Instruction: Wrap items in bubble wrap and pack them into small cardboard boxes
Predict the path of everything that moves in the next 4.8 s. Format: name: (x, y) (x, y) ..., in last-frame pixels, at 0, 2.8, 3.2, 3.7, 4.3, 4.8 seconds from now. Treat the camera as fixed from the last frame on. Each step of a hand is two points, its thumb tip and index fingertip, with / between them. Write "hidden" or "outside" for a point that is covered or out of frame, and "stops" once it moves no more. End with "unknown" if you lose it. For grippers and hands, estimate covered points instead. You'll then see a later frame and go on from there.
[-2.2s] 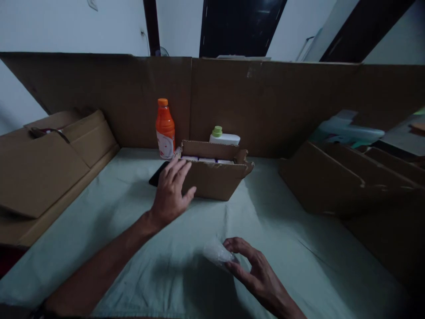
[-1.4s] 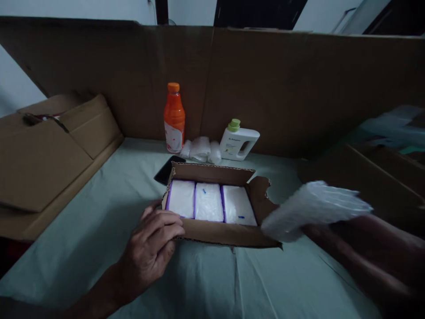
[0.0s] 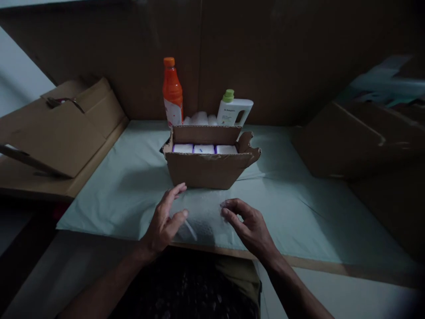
small cardboard box with purple-edged white packs: (209, 159) (209, 159) (209, 159) (264, 174) outside (290, 111)
bubble wrap sheet: (203, 222) (210, 149) (207, 151) (254, 164) outside hidden
right hand: (223, 208)/(221, 210) (231, 141)/(231, 147) (264, 162)/(261, 159) (287, 203)/(288, 195) (401, 270)/(419, 264) (363, 270)/(363, 261)

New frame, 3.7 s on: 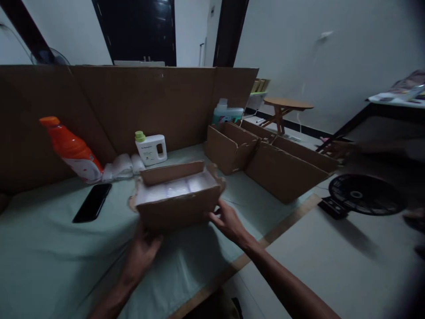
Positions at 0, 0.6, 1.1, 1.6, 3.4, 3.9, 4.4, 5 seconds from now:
small cardboard box with purple-edged white packs: (177, 200) (279, 179) (248, 177) stops
small cardboard box with a white carton: outside outside outside outside (128, 196) (125, 192) (127, 198) (111, 199)
bubble wrap sheet: (177, 188) (279, 173) hidden hidden hidden hidden hidden hidden
bubble wrap sheet: (137, 163) (137, 163) (137, 163) (137, 163) (137, 163) (133, 161) (139, 191) (154, 261)
white product carton: hidden hidden hidden hidden (137, 188) (131, 193) (129, 193) (107, 189)
left hand: (162, 232)/(152, 212) (248, 207)/(241, 185) (252, 259)/(251, 236) unknown
right hand: (207, 213)/(207, 204) (276, 219)/(281, 208) (266, 233)/(265, 224) (146, 262)/(137, 257) (161, 209)/(163, 205) (124, 163)/(123, 159) unknown

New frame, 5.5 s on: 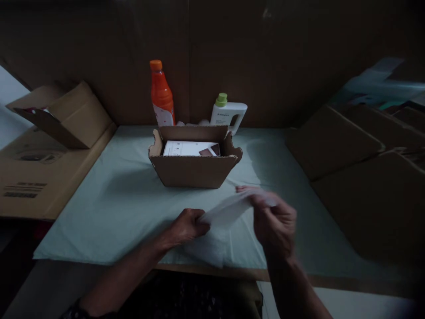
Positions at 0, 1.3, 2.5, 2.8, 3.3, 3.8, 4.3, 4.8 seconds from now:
bubble wrap sheet: (222, 222) (207, 195) (227, 227) (231, 220) (232, 216) (232, 217) (231, 229) (228, 241)
left hand: (206, 227)/(201, 228) (162, 163)/(160, 157) (185, 262)/(206, 253) (188, 267)/(213, 244) (211, 254)/(224, 247) (218, 246)/(226, 244) (217, 255)/(226, 244) (216, 262)/(226, 251)

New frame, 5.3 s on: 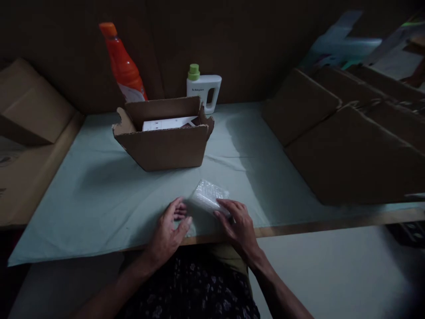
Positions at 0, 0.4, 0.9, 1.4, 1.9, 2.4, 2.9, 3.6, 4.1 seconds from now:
small cardboard box with a white carton: (165, 136) (165, 136) (165, 136) (166, 134) (173, 135) (171, 138) (228, 166) (244, 162) (267, 125)
bubble wrap sheet: (209, 198) (201, 219) (193, 129) (134, 113) (143, 121) (142, 130) (190, 160) (237, 185) hidden
white product carton: (170, 124) (170, 124) (170, 124) (170, 124) (174, 127) (177, 129) (229, 157) (238, 151) (266, 116)
left hand: (191, 216)/(188, 199) (198, 225)/(200, 216) (134, 153)/(107, 128) (147, 149)/(127, 129) (148, 155)/(138, 138) (151, 155)/(142, 143) (189, 181)/(187, 165) (202, 198)/(204, 174) unknown
right hand: (217, 213)/(214, 204) (211, 226)/(215, 202) (197, 126)/(201, 118) (135, 119)/(139, 120) (139, 122)/(140, 123) (203, 150)/(207, 133) (252, 179)/(253, 175) (260, 196)/(259, 175) (278, 153)/(277, 146)

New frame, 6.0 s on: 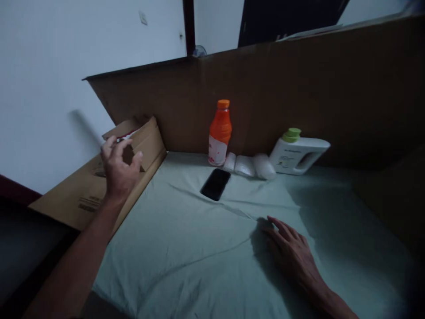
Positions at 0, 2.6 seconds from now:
small cardboard box with snack bags: (139, 146) (294, 231)
bubble wrap sheet: (264, 167) (316, 182)
left hand: (138, 152)/(126, 139) (236, 240)/(228, 225)
right hand: (272, 237)/(264, 231) (336, 188)/(322, 188)

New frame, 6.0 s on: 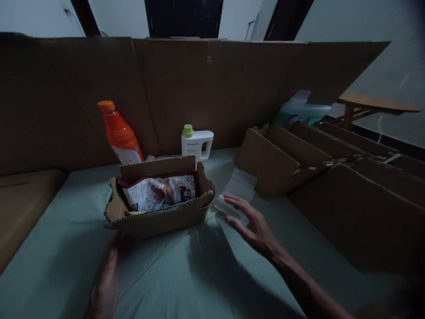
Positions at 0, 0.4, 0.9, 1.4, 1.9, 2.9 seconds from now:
bubble wrap sheet: (236, 192) (234, 194) (220, 248) (220, 268) (217, 263) (218, 253)
left hand: (113, 247)/(121, 231) (156, 305)/(159, 283) (202, 317)/(201, 275) outside/(198, 265) outside/(215, 310) (191, 300)/(210, 288)
right hand: (227, 215)/(223, 199) (235, 215)/(228, 210) (240, 262)/(232, 253) outside (235, 248)/(228, 235) (234, 221)/(231, 220)

